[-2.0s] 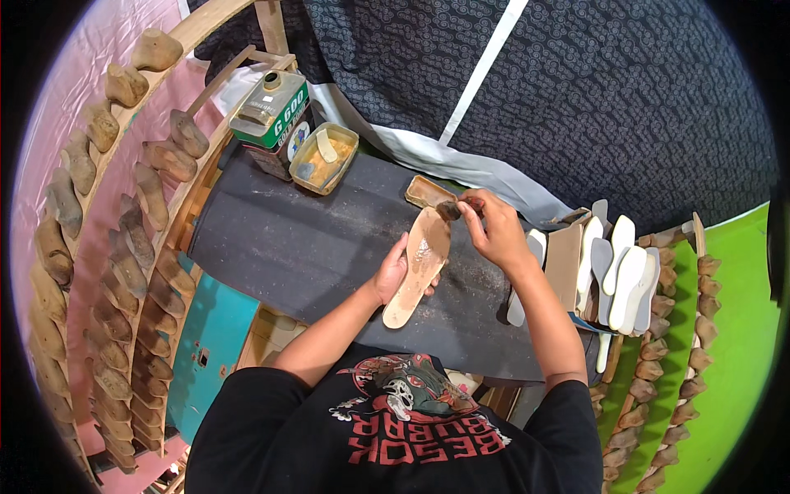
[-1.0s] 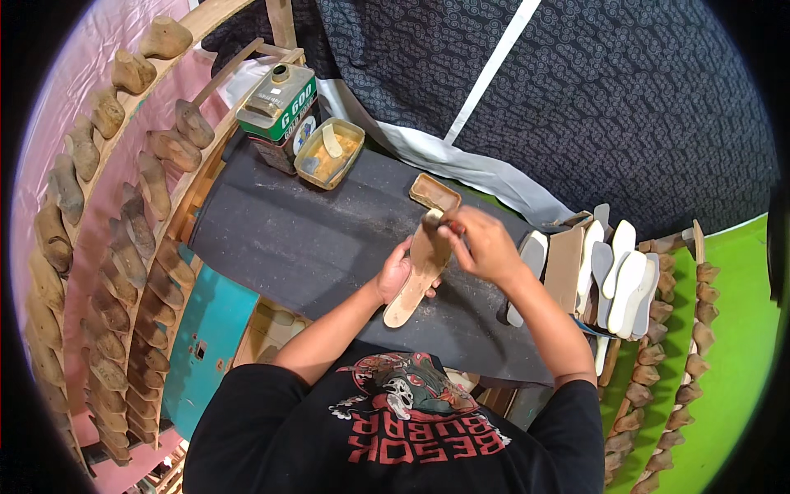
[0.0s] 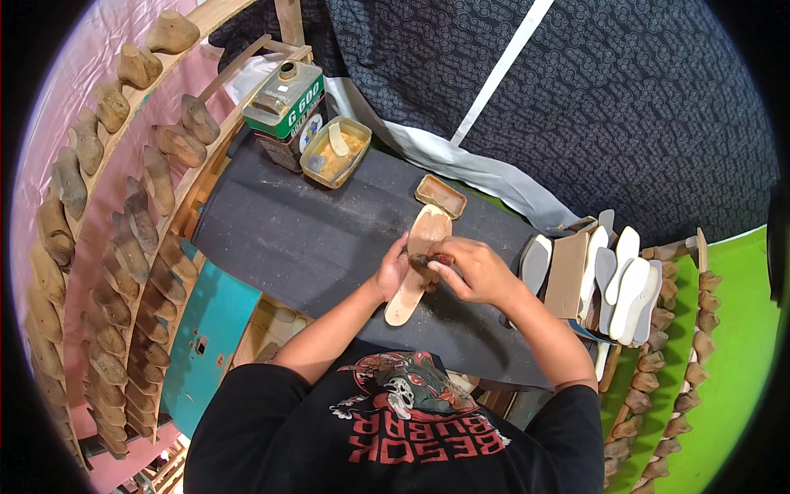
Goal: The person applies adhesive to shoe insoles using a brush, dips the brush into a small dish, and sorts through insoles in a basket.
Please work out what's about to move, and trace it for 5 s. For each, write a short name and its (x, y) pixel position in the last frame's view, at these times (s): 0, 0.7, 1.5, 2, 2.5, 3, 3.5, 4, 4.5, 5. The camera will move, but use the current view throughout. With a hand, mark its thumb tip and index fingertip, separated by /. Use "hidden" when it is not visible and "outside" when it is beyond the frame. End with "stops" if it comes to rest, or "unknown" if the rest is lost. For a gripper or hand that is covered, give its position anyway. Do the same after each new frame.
red-handled glue brush: (433, 259) (455, 213) (465, 202) (464, 201) (467, 199) (460, 209) (463, 205) (456, 212) (462, 221) (437, 271)
right hand: (437, 263)/(441, 256) (456, 216)/(459, 210) (469, 203)/(471, 197) (467, 204)/(470, 197) (472, 202)/(475, 192) (460, 220)/(463, 207) (466, 211)/(468, 202) (452, 223)/(457, 211) (458, 229)/(461, 219) (442, 274)/(445, 265)

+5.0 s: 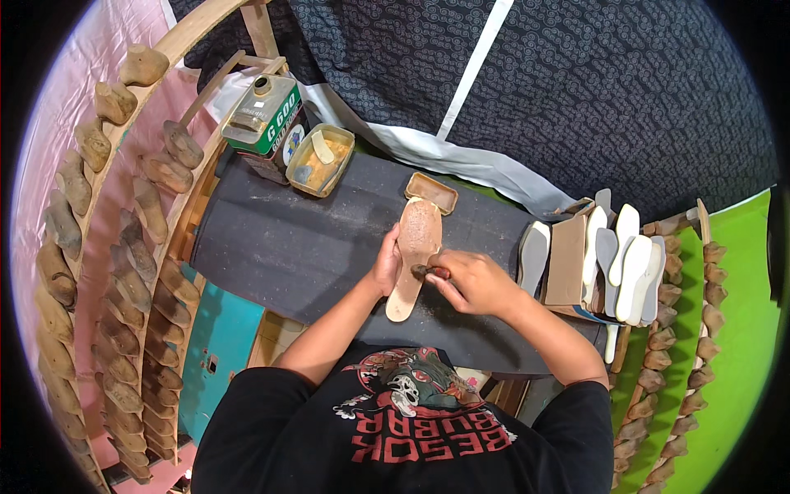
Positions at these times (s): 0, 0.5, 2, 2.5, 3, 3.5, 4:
cream and tan insole: (412, 261) (416, 263) (400, 253) (400, 237) (404, 227) (412, 231) (413, 232)
red-handled glue brush: (432, 272) (457, 220) (455, 196) (461, 186) (425, 266) (455, 217) (438, 260)
left hand: (396, 221)/(434, 229) (398, 226)/(438, 239) (381, 223)/(422, 223) (372, 205)/(420, 209) (376, 193)/(421, 194) (383, 197)/(430, 204) (386, 195)/(432, 199)
right hand: (437, 275)/(439, 265) (462, 225)/(464, 215) (455, 192)/(459, 189) (470, 182)/(472, 179) (428, 274)/(426, 260) (458, 226)/(460, 213) (440, 272)/(441, 261)

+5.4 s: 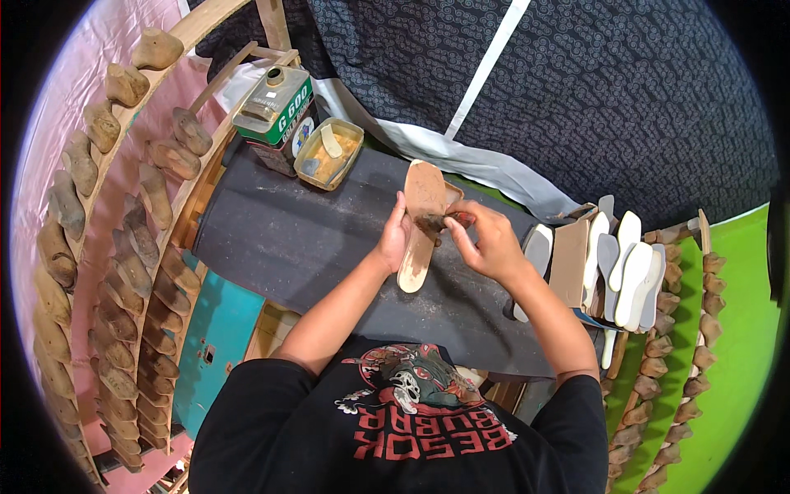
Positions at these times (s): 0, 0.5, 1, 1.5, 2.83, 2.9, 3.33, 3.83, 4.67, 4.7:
cream and tan insole: (421, 227) (410, 221) (407, 225) (394, 217) (421, 201) (418, 201) (423, 205) (426, 206) (416, 197) (416, 197)
red-handled glue brush: (447, 221) (431, 246) (475, 179) (461, 194) (436, 216) (429, 231) (449, 207) (451, 221) (450, 227) (446, 230)
left hand: (396, 189)/(441, 197) (381, 187)/(428, 192) (380, 193)/(425, 198) (376, 200)/(406, 191) (402, 185)/(434, 186) (400, 184)/(432, 185) (406, 188)/(439, 189) (405, 187)/(437, 188) (392, 179)/(427, 183) (392, 179)/(427, 184)
right hand: (449, 229)/(450, 214) (433, 255)/(434, 240) (485, 178)/(485, 174) (463, 194)/(467, 187) (440, 221)/(440, 210) (435, 235)/(436, 224) (455, 208)/(457, 200) (455, 227)/(457, 215) (460, 231)/(463, 218) (455, 239)/(458, 227)

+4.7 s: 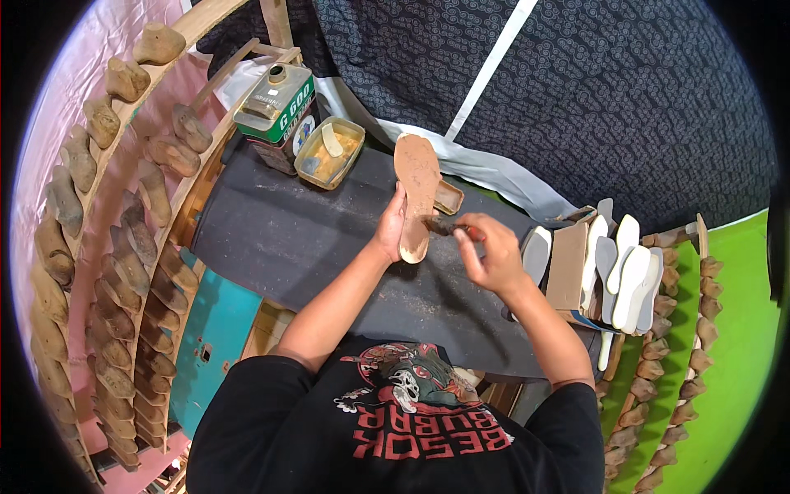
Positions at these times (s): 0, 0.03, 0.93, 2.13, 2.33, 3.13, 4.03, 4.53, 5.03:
cream and tan insole: (417, 198) (417, 197) (395, 192) (403, 181) (402, 181) (405, 186) (410, 184) (418, 187) (444, 208)
red-handled glue brush: (452, 228) (448, 232) (462, 196) (454, 225) (438, 248) (442, 251) (454, 235) (441, 249) (484, 186)
left hand: (394, 179)/(428, 184) (394, 180)/(428, 185) (374, 178)/(408, 175) (376, 169)/(414, 170) (375, 168)/(416, 169) (380, 170)/(418, 174) (383, 170)/(422, 175) (397, 174)/(436, 186) (427, 191)/(461, 207)
right hand: (462, 232)/(465, 220) (457, 240)/(460, 229) (467, 192)/(471, 189) (462, 226)/(472, 213) (441, 249)/(451, 235) (442, 250)/(450, 237) (454, 236)/(460, 224) (446, 243)/(450, 231) (484, 197)/(492, 184)

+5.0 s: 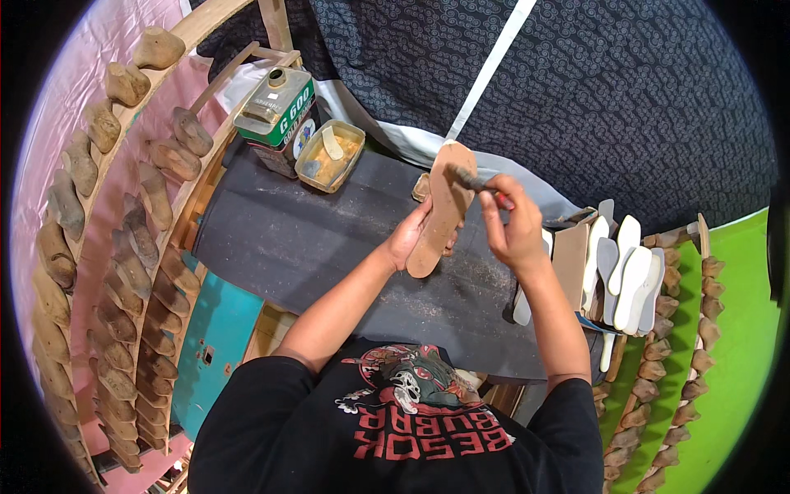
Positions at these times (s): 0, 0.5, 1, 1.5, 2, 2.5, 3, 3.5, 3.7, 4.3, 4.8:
cream and tan insole: (443, 210) (446, 214) (454, 231) (456, 237) (455, 238) (453, 235) (453, 238) (453, 241) (454, 238) (452, 237) (436, 228)
red-handled glue brush: (483, 188) (473, 222) (501, 167) (508, 171) (501, 176) (497, 179) (481, 188) (485, 183) (502, 180) (510, 183) (502, 182)
left hand: (426, 193)/(460, 209) (429, 197)/(465, 210) (440, 217)/(473, 235) (443, 222)/(470, 238) (444, 223)/(469, 235) (441, 221)/(465, 232) (444, 222)/(467, 233) (443, 224)/(466, 235) (444, 224)/(465, 234) (439, 222)/(464, 232) (421, 211)/(452, 227)
right hand: (483, 199)/(491, 186) (480, 223)/(479, 212) (508, 170)/(514, 161) (513, 181)/(520, 170) (507, 185)/(513, 173) (502, 187)/(506, 175) (490, 198)/(490, 183) (494, 194)/(498, 181) (505, 189)/(509, 178) (516, 191)/(524, 181) (508, 189)/(516, 179)

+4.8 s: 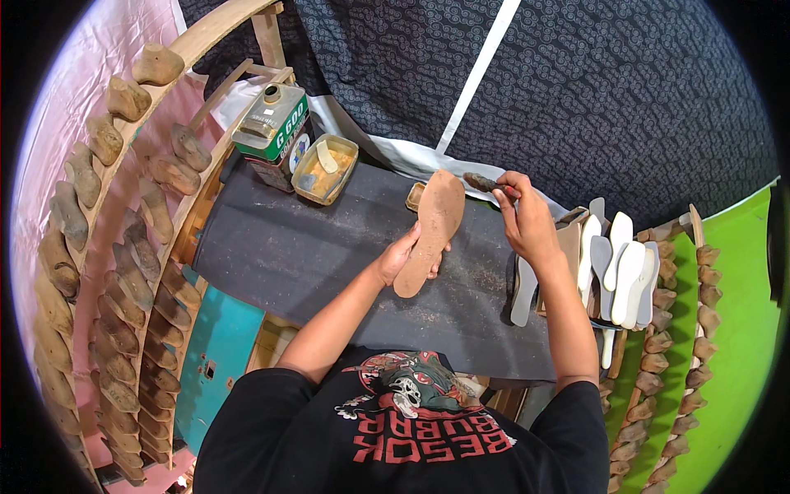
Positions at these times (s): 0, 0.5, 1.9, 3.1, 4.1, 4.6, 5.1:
cream and tan insole: (431, 235) (391, 233) (440, 318) (315, 408) (300, 437) (309, 451) (306, 433)
red-handled glue brush: (491, 185) (459, 200) (455, 214) stops
left hand: (415, 219)/(446, 233) (376, 222)/(407, 223) (436, 302)/(447, 325) (276, 425)/(287, 420) (306, 475)/(295, 464) (313, 476)/(300, 461) (308, 455)/(293, 443)
right hand: (498, 193)/(505, 183) (483, 195)/(480, 197) (503, 264)/(451, 285) (326, 363)/(324, 382) (283, 409)/(288, 408) (305, 433)/(300, 425) (324, 421)/(312, 420)

